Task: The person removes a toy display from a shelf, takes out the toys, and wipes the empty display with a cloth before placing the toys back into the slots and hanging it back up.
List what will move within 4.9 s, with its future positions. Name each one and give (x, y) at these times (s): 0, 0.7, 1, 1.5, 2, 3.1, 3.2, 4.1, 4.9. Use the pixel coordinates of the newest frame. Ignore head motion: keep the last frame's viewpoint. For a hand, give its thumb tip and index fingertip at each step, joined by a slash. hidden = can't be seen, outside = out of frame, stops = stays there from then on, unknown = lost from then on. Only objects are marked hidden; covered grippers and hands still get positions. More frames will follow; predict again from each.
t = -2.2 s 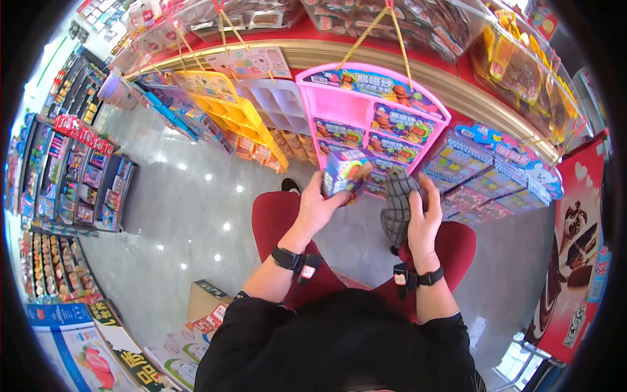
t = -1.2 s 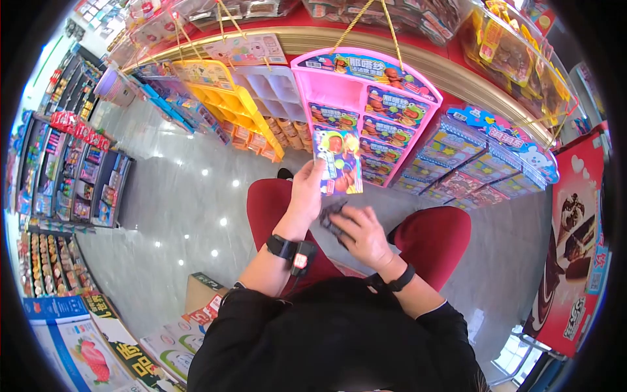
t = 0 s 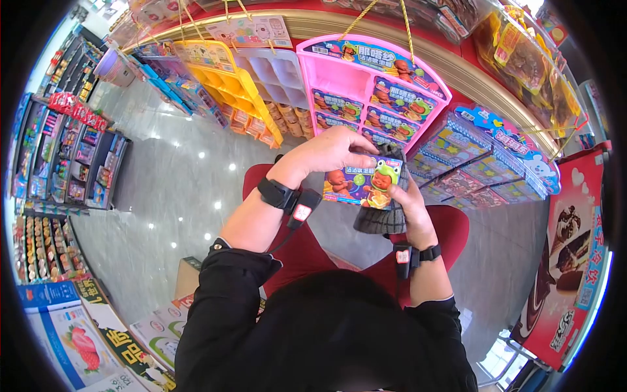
colorful toy box with frog picture: (362, 181) (376, 161) (372, 162) (370, 161) (363, 175) (332, 90) (332, 86) (332, 84) (334, 81)
gray checked cloth: (381, 211) (380, 202) (383, 201) (387, 198) (391, 161) (381, 209) (382, 210) (383, 205) (380, 212)
left hand: (369, 166)/(374, 153) (357, 168)/(360, 150) (351, 170)/(356, 154) (348, 170)/(354, 155) (356, 191)/(353, 165) (310, 100)/(309, 91) (310, 95)/(310, 87) (323, 89)/(321, 93) (341, 80)/(328, 86)
right hand: (389, 185)/(386, 164) (399, 174)/(394, 163) (399, 173)/(398, 161) (406, 170)/(403, 160) (381, 186)/(397, 151) (394, 196)/(384, 189) (395, 197)/(386, 190) (392, 196)/(388, 190) (381, 204)/(382, 197)

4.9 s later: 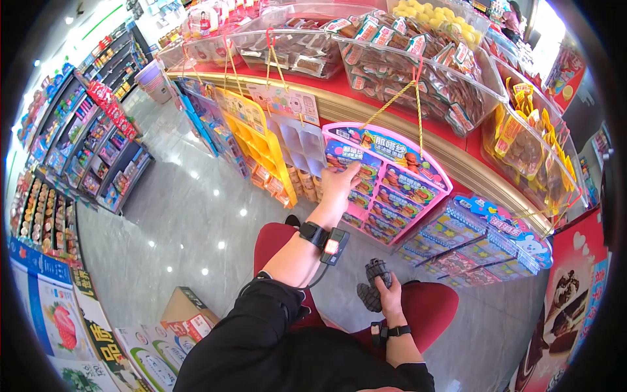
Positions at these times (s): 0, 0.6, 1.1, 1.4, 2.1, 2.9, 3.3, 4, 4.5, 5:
colorful toy box with frog picture: (352, 162) (353, 165) (348, 163) (347, 165) (332, 180) (334, 186) (326, 185) (332, 191) (338, 191) (332, 187)
gray checked cloth: (374, 284) (368, 287) (368, 291) (366, 292) (362, 295) (344, 256) (308, 218) (315, 223) (318, 220) (323, 240)
pink hanging toy display tray: (378, 187) (378, 187) (376, 189) (378, 190) (367, 202) (368, 206) (370, 203) (371, 209) (377, 211) (367, 206)
left hand: (357, 163)/(345, 165) (351, 154)/(334, 153) (339, 162)/(326, 151) (338, 169)/(326, 155) (332, 189)/(334, 162) (322, 184)/(327, 164) (322, 183)/(326, 167) (316, 180)/(330, 178) (325, 178)/(334, 178) (331, 185)/(330, 166)
right hand: (376, 277)/(379, 270) (367, 282)/(375, 272) (366, 288)/(374, 277) (363, 289)/(372, 277) (358, 294)/(367, 281) (343, 264)/(352, 230) (311, 230)/(325, 181) (325, 232)/(317, 200) (329, 222)/(329, 198) (332, 250)/(324, 216)

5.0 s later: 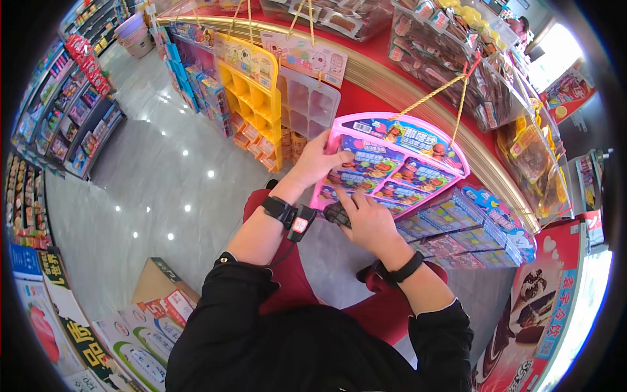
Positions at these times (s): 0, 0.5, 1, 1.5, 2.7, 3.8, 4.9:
colorful toy box with frog picture: (370, 160) (362, 128) stops
gray checked cloth: (337, 214) (350, 244) (405, 237) (402, 224) (388, 241) (368, 277) (324, 288)
pink hanging toy display tray: (381, 181) (378, 183) (372, 178) (375, 173) (367, 199) (350, 212) (329, 202)
left hand: (354, 156)/(351, 135) (340, 157)/(341, 136) (335, 145)/(337, 132) (339, 147)/(340, 134) (314, 234)/(312, 224) (300, 215)/(295, 212) (252, 206)/(251, 198)
right hand: (344, 225)/(341, 188) (352, 253)/(360, 223) (406, 228)/(427, 203) (405, 212)/(411, 201) (394, 230)/(399, 221) (371, 259)/(364, 257) (333, 270)/(322, 272)

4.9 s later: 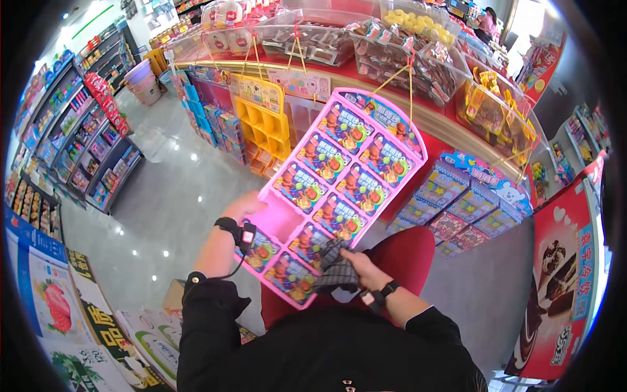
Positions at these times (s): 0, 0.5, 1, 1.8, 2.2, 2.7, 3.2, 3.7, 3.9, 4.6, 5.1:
gray checked cloth: (335, 269) (339, 275) (341, 124) (321, 153) (369, 162) (295, 257) (348, 193) (307, 246) (331, 219) (224, 222) (288, 230)
pink hanging toy display tray: (330, 194) (323, 198) (325, 203) (326, 207) (324, 207) (321, 207) (320, 203) (312, 206) (313, 205) (311, 204) (319, 204)
left hand: (267, 207)/(266, 202) (240, 230)/(219, 224) (253, 248)/(254, 243) (252, 251)/(251, 247) (250, 250)/(251, 246) (249, 251)/(250, 247) (251, 249)/(252, 246) (249, 249)/(248, 244) (240, 248)/(247, 243) (217, 258)/(245, 246) (247, 251)/(248, 245)
right hand: (340, 249)/(332, 254) (340, 260)/(334, 262) (339, 138)/(344, 116) (333, 162)/(327, 149) (380, 176)/(370, 161) (305, 270)/(291, 258) (350, 210)/(350, 186) (324, 257)/(304, 247) (339, 230)/(331, 210) (234, 231)/(222, 225) (300, 242)/(287, 239)

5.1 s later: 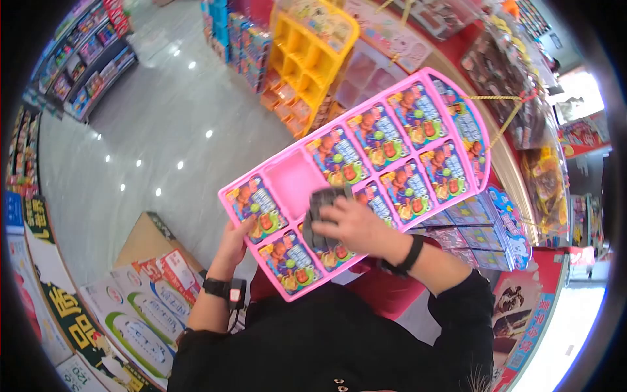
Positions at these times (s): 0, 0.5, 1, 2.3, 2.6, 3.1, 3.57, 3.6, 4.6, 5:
gray checked cloth: (323, 216) (360, 136) (469, 144) (426, 186) (406, 200) (360, 266) (369, 275) (367, 275) (372, 269) (373, 264)
pink hanging toy display tray: (357, 184) (356, 186) (359, 181) (349, 183) (343, 184) (350, 182) (357, 182) (358, 181) (365, 178) (365, 176)
left hand: (253, 218)/(254, 207) (247, 215)/(252, 208) (249, 217)/(255, 211) (246, 218)/(251, 210) (243, 218)/(248, 210) (242, 219)/(248, 212) (331, 241)/(330, 204) (346, 248)/(350, 209) (366, 248)/(382, 202) (365, 244)/(385, 205)
right hand: (334, 234)/(320, 227) (363, 156)/(353, 139) (455, 161)/(460, 141) (425, 205)/(430, 184) (407, 221)/(410, 204) (374, 278)/(365, 263) (373, 256)/(365, 247) (371, 252)/(363, 243) (372, 246)/(369, 232) (374, 240)/(372, 229)

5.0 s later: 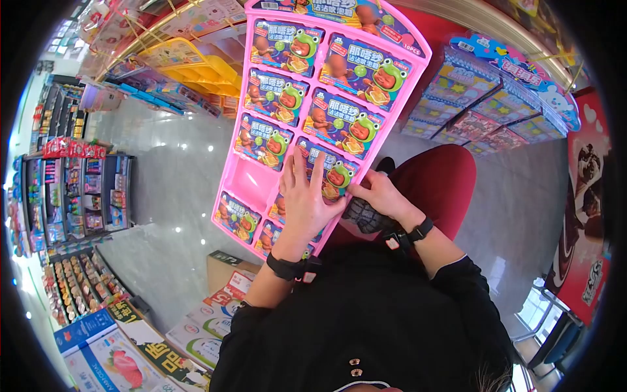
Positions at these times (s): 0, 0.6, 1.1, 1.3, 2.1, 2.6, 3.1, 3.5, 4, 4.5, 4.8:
gray checked cloth: (365, 213) (365, 212) (365, 212) (367, 211) (367, 215) (371, 215) (371, 214) (371, 215) (395, 189) (341, 157) (338, 180)
pink hanging toy display tray: (298, 133) (295, 134) (295, 134) (295, 134) (298, 134) (296, 135) (296, 136) (298, 137) (283, 142) stops
colorful toy box with frog picture: (328, 171) (328, 171) (328, 171) (328, 171) (323, 172) (325, 173) (327, 185) (326, 195) (300, 172) (336, 191) (315, 170)
left hand: (337, 198)/(320, 153) (333, 202)/(322, 155) (325, 197)/(345, 155) (326, 197)/(341, 159) (328, 195)/(348, 163) (323, 202)/(345, 166) (313, 212)/(332, 162) (314, 230)/(333, 190) (251, 158)/(289, 139) (292, 148)/(339, 138) (276, 145)/(313, 117)
right hand: (348, 188)/(347, 175) (349, 190)/(348, 174) (349, 189)/(349, 173) (350, 188)/(351, 173) (350, 191)/(347, 178) (351, 193)/(346, 179) (350, 192)/(346, 181) (349, 192)/(347, 180) (421, 177)/(419, 153) (348, 196)/(344, 171) (331, 226)/(346, 177)

